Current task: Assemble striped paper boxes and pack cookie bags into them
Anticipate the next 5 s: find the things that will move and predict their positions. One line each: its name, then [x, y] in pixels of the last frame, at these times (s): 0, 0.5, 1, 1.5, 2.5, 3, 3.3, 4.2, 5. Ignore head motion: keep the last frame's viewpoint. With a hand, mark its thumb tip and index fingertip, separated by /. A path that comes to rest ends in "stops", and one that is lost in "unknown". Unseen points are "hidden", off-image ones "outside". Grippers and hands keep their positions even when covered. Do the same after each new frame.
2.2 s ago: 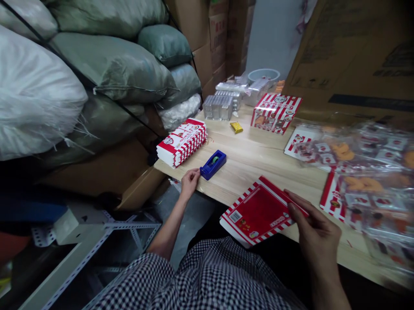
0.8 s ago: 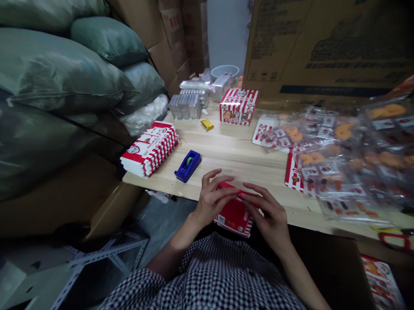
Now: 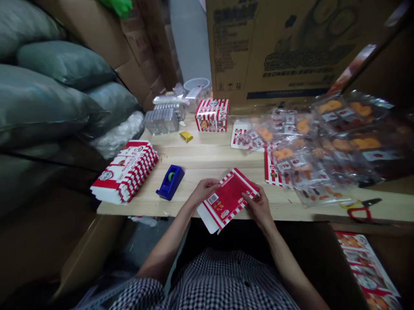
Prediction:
red and white striped paper box: [228, 199] [230, 184] [229, 183] [229, 183] [228, 191] [232, 196] [233, 198] [234, 209] [236, 208]
clear plastic cookie bag: [256, 136] [258, 134] [257, 133] [257, 143] [206, 189] [175, 217] [177, 215] [174, 209] [181, 215]
left hand: [222, 185]/[222, 187] [249, 147]/[242, 133] [248, 136]/[243, 139] [246, 159]/[244, 145] unknown
right hand: [244, 194]/[250, 183] [251, 190]/[259, 181] [272, 180]/[273, 174] [259, 142]/[258, 142] [226, 209]/[211, 181] [228, 215]/[213, 188] [231, 219]/[213, 191] [228, 227]/[217, 198] [232, 227]/[217, 201]

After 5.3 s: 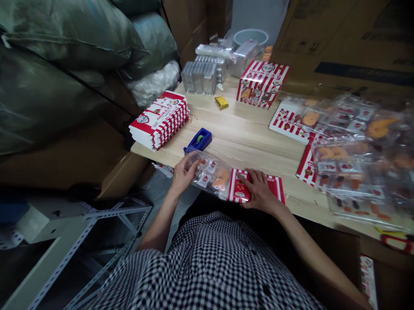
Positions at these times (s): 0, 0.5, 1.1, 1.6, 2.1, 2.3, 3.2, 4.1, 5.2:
red and white striped paper box: [255, 189] [256, 189] [256, 186] [256, 186] [257, 186] [259, 186] [260, 183] [254, 175] [275, 171]
clear plastic cookie bag: [209, 174] [211, 174] [195, 168] [204, 174] [209, 179] [213, 180] hidden [242, 159] hidden
left hand: [200, 162]/[198, 153] [200, 164]/[198, 155] [185, 160]/[182, 151] [193, 169]/[189, 162] [200, 171]/[202, 167] [204, 170]/[207, 168] unknown
right hand: [244, 202]/[238, 176] [243, 201]/[239, 175] [246, 199]/[239, 176] [244, 197]/[241, 174] [244, 198]/[241, 173] [245, 198]/[241, 173] [245, 195]/[242, 170] [234, 182]/[251, 153] [292, 173]/[292, 169]

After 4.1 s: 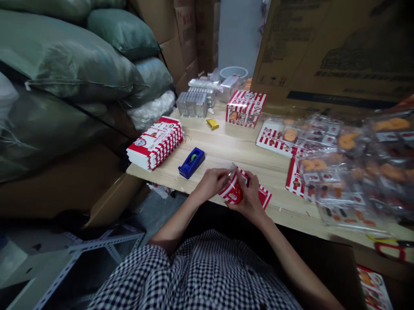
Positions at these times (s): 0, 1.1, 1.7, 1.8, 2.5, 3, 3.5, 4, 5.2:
red and white striped paper box: [243, 189] [256, 185] [253, 185] [252, 185] [256, 184] [254, 184] [235, 226] stops
left hand: [229, 177]/[235, 173] [246, 176]/[247, 164] [238, 173]/[241, 166] [241, 174]/[242, 168] [243, 170]/[245, 168] [242, 167]/[249, 163] [232, 192]/[236, 184] [226, 194]/[232, 192] [239, 197]/[241, 195]
right hand: [227, 198]/[239, 169] [274, 185]/[274, 182] [273, 181]/[274, 181] [272, 180]/[273, 181] [274, 181]/[276, 175] [275, 174]/[272, 169] [254, 199]/[255, 192] [257, 201]/[251, 197] [248, 200]/[247, 197]

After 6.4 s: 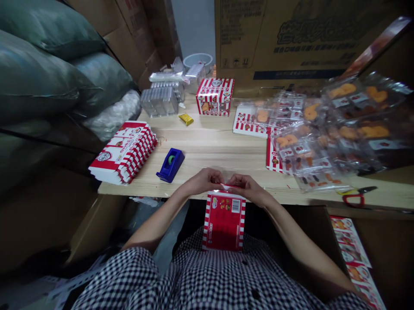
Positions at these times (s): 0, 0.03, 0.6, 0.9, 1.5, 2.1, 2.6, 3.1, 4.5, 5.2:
left hand: [227, 189]/[224, 187] [227, 189]/[223, 187] [227, 188]/[226, 189] [226, 192]/[223, 189] [216, 190]/[222, 187] [213, 190]/[222, 187] [216, 190]/[222, 186] [215, 190]/[221, 187] [207, 194]/[218, 193] [207, 195]/[217, 192]

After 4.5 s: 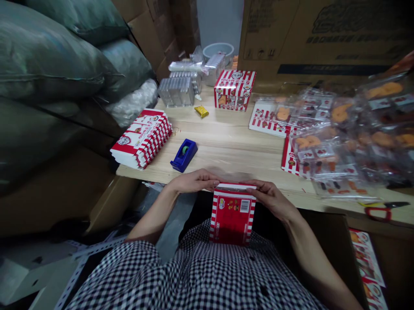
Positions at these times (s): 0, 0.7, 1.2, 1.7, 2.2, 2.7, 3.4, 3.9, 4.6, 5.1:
red and white striped paper box: [232, 214] [232, 214] [233, 213] [234, 214] [233, 215] [232, 214] [230, 214] [230, 215] [232, 216] [237, 186]
left hand: [221, 186]/[232, 187] [221, 188]/[230, 186] [222, 185]/[231, 185] [225, 186]/[232, 185] [224, 182]/[229, 183] [219, 187]/[227, 187] [217, 187]/[225, 187] [220, 187]/[221, 186] [219, 196]/[222, 190] [227, 173]/[230, 160]
right hand: [247, 190]/[240, 183] [248, 188]/[240, 182] [251, 188]/[241, 182] [251, 190]/[244, 184] [250, 188]/[243, 182] [247, 188]/[241, 183] [244, 187]/[237, 182] [246, 189]/[238, 183] [248, 201]/[242, 191] [256, 179]/[249, 173]

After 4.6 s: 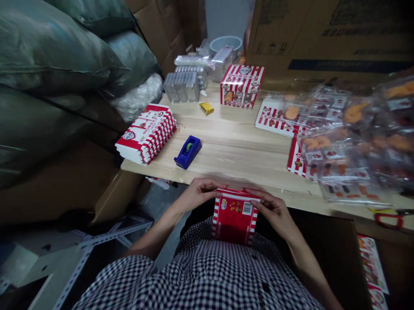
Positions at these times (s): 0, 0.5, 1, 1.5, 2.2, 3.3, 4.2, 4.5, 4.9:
red and white striped paper box: [235, 216] [242, 186] [250, 178] [254, 175] [256, 172] [256, 177] [248, 180] stops
left hand: [223, 195]/[226, 189] [232, 173]/[236, 159] [239, 176]/[245, 168] [239, 163]/[247, 153] [235, 171]/[236, 158] [202, 154]/[196, 141] [177, 159]/[177, 163] [175, 166]/[175, 170] [236, 176]/[236, 168]
right hand: [253, 201]/[247, 191] [262, 180]/[255, 173] [274, 188]/[267, 177] [264, 183]/[264, 174] [268, 180]/[267, 172] [266, 182]/[264, 174] [261, 183]/[262, 175] stops

